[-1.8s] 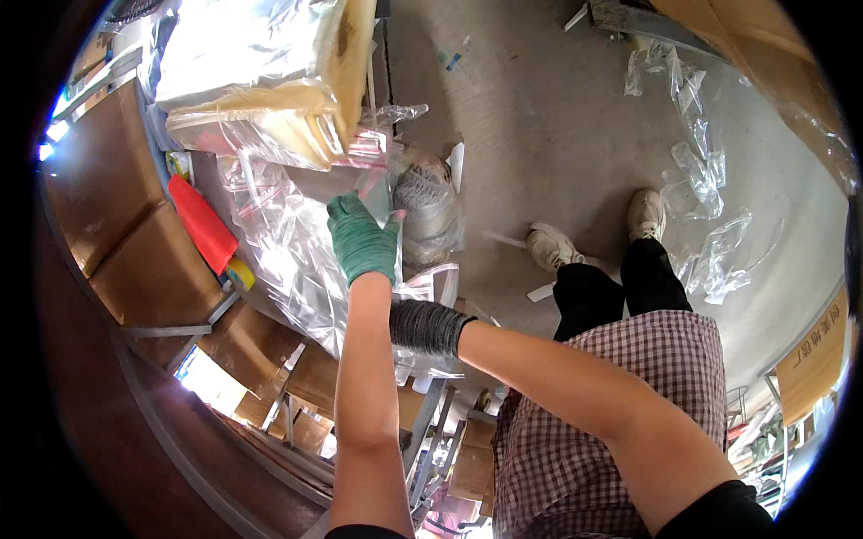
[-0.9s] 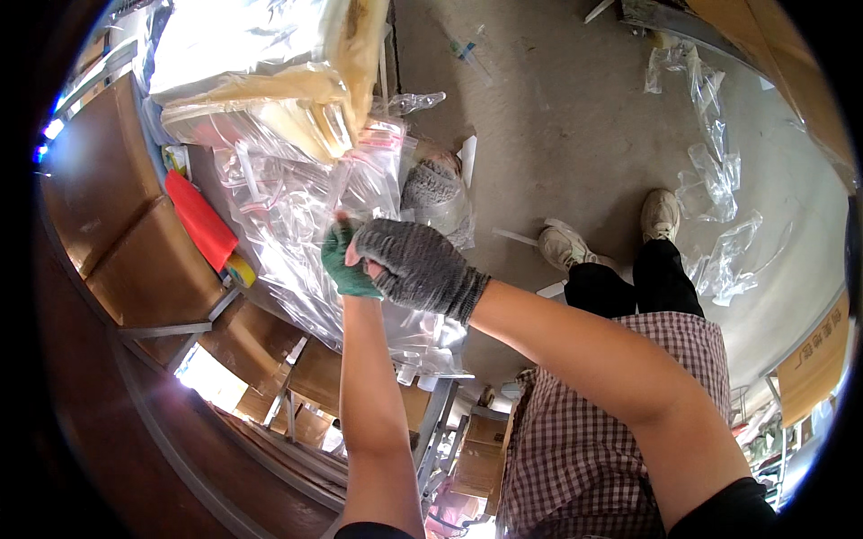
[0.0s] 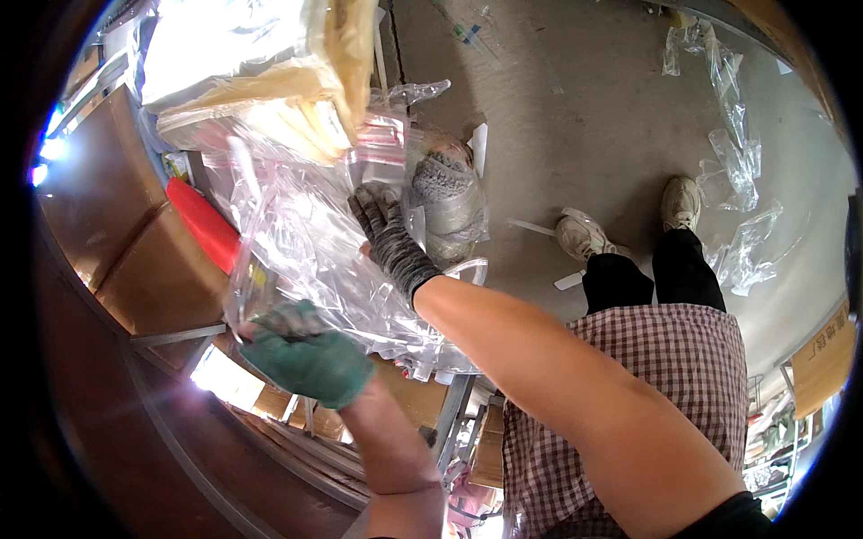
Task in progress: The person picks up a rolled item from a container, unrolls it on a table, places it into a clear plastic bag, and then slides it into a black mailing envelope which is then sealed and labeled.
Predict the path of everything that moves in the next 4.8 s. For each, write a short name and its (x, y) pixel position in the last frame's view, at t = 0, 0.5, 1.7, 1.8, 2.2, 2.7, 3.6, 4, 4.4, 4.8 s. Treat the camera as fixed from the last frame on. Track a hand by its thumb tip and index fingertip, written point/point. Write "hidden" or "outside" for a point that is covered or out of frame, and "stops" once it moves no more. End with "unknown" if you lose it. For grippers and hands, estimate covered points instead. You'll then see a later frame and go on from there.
clear plastic sheet: (297, 256) (351, 282) (437, 337) (471, 307) hidden hidden outside (252, 423) (236, 489) (222, 472)
left hand: (248, 322)/(266, 316) (428, 297)/(397, 294) (336, 189)/(319, 199) (349, 189)/(329, 195) (545, 536)/(723, 441) unknown
right hand: (359, 248)/(345, 201) (298, 263)/(351, 240) (574, 405)/(560, 394) (603, 384)/(589, 378) (751, 490)/(761, 457) unknown

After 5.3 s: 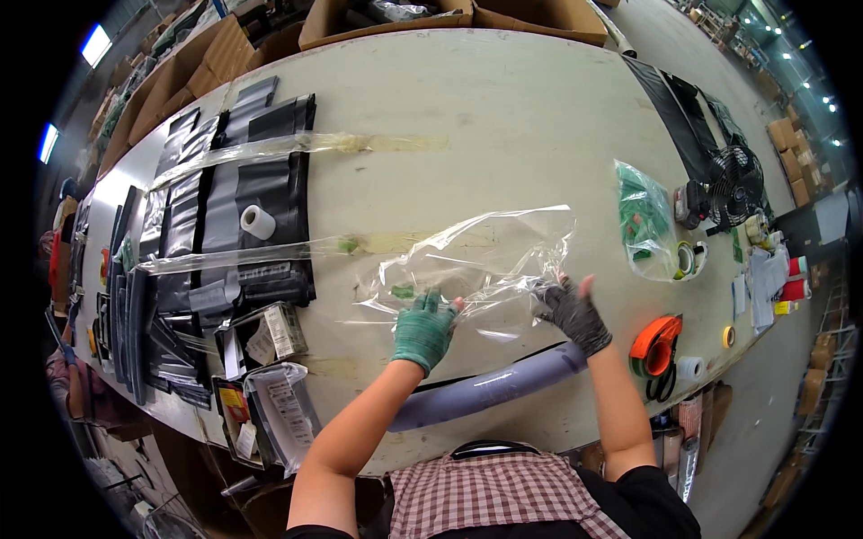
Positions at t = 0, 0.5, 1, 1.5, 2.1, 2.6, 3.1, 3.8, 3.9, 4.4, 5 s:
clear plastic sheet: (472, 274) (469, 280) (481, 250) (463, 250) (492, 279) (496, 320) (502, 329) (484, 327) (479, 325) (488, 318) (488, 318)
rolled purple mat: (491, 389) (491, 389) (491, 389) (491, 389) (495, 403) (504, 431) (496, 381) (494, 389) (493, 389) (490, 390) (486, 380)
left hand: (455, 327)/(457, 299) (456, 329)/(443, 282) (454, 281)/(485, 267) (424, 357)/(423, 322) (412, 380)/(412, 342) (440, 411)/(420, 379) (440, 459)/(432, 431) (416, 361)/(423, 338) (404, 365)/(420, 327) unknown
right hand: (569, 277)/(552, 266) (558, 306)/(564, 294) (551, 312)/(549, 320) (561, 298)/(561, 269) (500, 404)/(491, 383) (531, 434)/(531, 403) (500, 389)/(496, 363) (500, 386)/(488, 369) (499, 391)/(487, 369) (488, 400)/(474, 373) (484, 389)/(472, 360)

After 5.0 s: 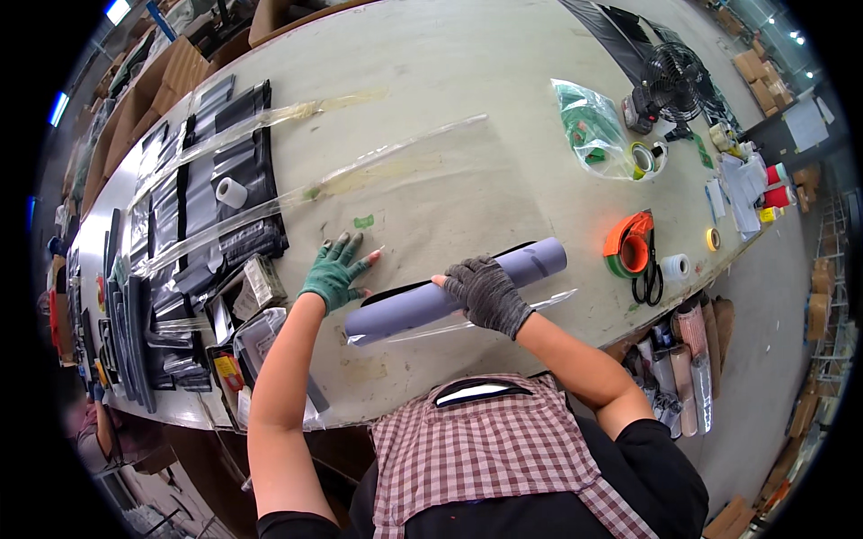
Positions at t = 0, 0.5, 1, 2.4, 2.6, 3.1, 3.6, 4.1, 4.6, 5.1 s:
clear plastic sheet: (438, 222) (434, 228) (425, 224) (419, 206) (426, 202) (424, 208) (419, 208) (425, 231) (419, 223) (420, 198)
rolled purple mat: (456, 294) (453, 291) (450, 287) (451, 265) (451, 263) (447, 254) (442, 252) (441, 288) (435, 267) (423, 211)
left hand: (369, 295)/(377, 252) (431, 357)/(431, 337) (414, 343)/(406, 331) (370, 265)/(363, 270) (369, 262)/(362, 267) (368, 253)/(356, 233) (387, 295)/(376, 255) (394, 330)/(371, 296) (372, 261)/(348, 239) (429, 228)/(415, 203)
right hand: (458, 307)/(439, 277) (458, 306)/(438, 274) (459, 306)/(440, 268) (513, 247)/(545, 194) (546, 241)/(549, 210) (521, 196)/(526, 199) (503, 187)/(514, 162) (512, 291)/(506, 252) (455, 272)/(464, 237) (428, 184)/(440, 182)

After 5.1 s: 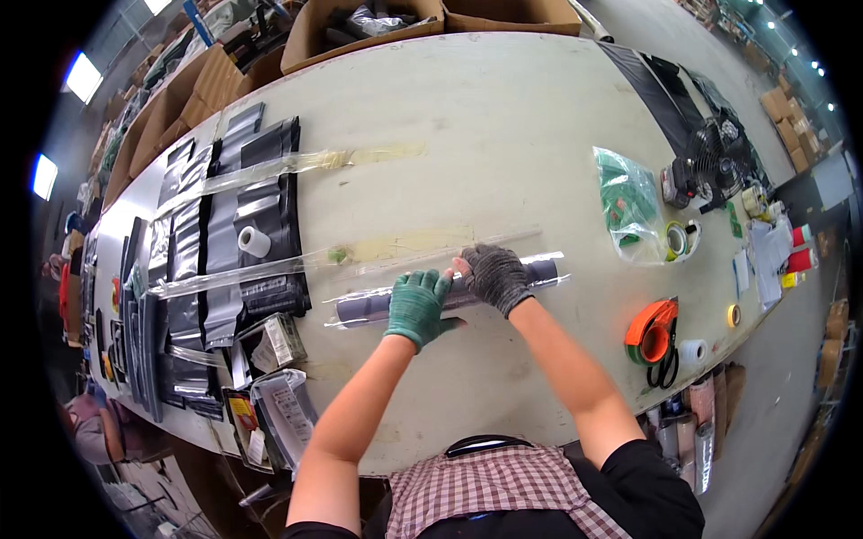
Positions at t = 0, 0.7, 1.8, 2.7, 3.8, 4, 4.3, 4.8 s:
clear plastic sheet: (448, 276) (439, 372) (462, 374) (457, 369) (528, 299) (549, 301) (523, 304) (523, 304)
rolled purple mat: (449, 291) (471, 379) (464, 378) (461, 372) (534, 306) (554, 306) (523, 309) (523, 309)
left hand: (454, 305)/(442, 279) (548, 337)/(543, 335) (512, 287)/(512, 286) (261, 280)/(261, 289) (261, 320)/(259, 316) (264, 284)/(263, 279) (274, 280)/(271, 278) (265, 287)/(262, 284)
right hand: (457, 261)/(469, 257) (479, 371)/(477, 355) (478, 379)/(471, 357) (466, 392)/(472, 348) (527, 326)/(556, 289) (545, 329)/(576, 298) (422, 303)/(418, 283) (262, 257)/(269, 233)

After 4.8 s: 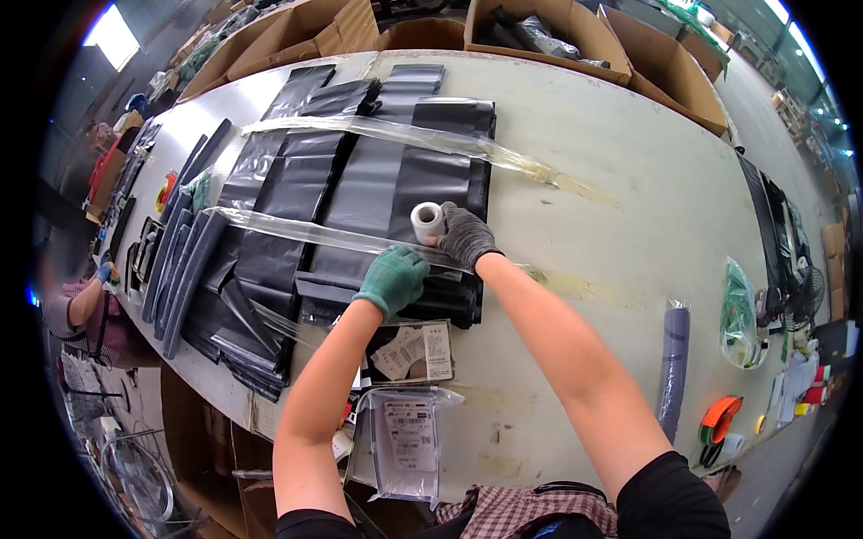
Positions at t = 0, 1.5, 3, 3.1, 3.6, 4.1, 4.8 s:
clear plastic sheet: (674, 371) (661, 417) (565, 480) hidden hidden hidden hidden
rolled purple mat: (674, 375) (659, 422) (565, 480) hidden hidden hidden hidden
black mailing envelope: (434, 195) (606, 347) (581, 374) (578, 393) (607, 365) (609, 354) (608, 356)
left hand: (420, 277)/(419, 272) (584, 409)/(586, 392) (548, 445)/(548, 436) (536, 482)/(539, 470) (547, 452)/(541, 451) (403, 337)/(398, 327) (400, 335)/(399, 323)
right hand: (426, 240)/(442, 215) (642, 456)/(661, 426) (593, 454)/(591, 451) (583, 487)/(582, 480) (604, 464)/(604, 459) (565, 460)/(568, 442) (565, 460)/(569, 445)

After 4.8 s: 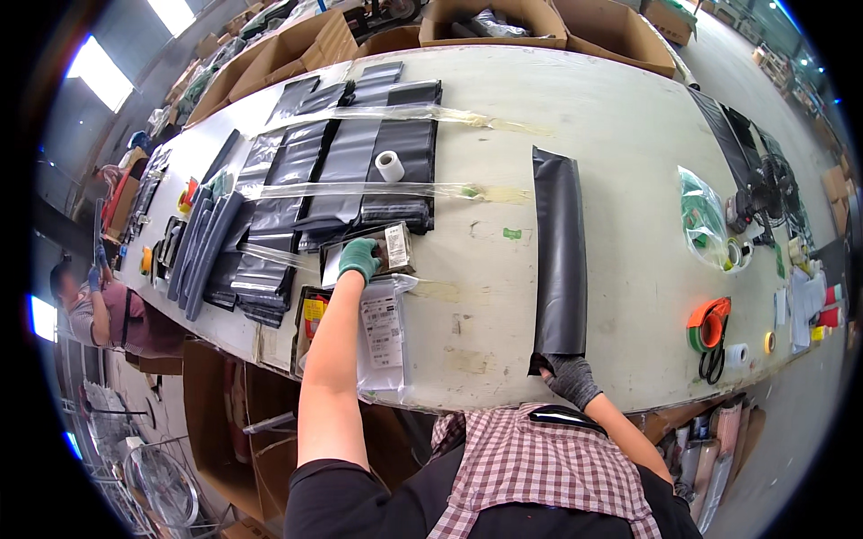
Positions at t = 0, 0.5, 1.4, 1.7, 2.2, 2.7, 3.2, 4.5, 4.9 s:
black mailing envelope: (561, 259) (562, 261) (562, 256) (566, 257) (567, 260) (562, 266) (561, 259) (565, 265) (583, 259)
left hand: (377, 260)/(376, 250) (374, 261)/(376, 250) (551, 346)/(555, 338) (549, 344)/(550, 338) (555, 345)/(558, 340) (552, 342)/(549, 343) (553, 364)/(555, 357) (534, 360)/(560, 351) (571, 314)/(565, 315)
right hand: (541, 370)/(543, 353) (541, 370)/(542, 352) (557, 357)/(552, 357) (558, 368)/(552, 370) (565, 360)/(557, 363) (565, 352)/(559, 344) (574, 348)/(580, 343) (582, 356)/(582, 351) (640, 308)/(631, 313)

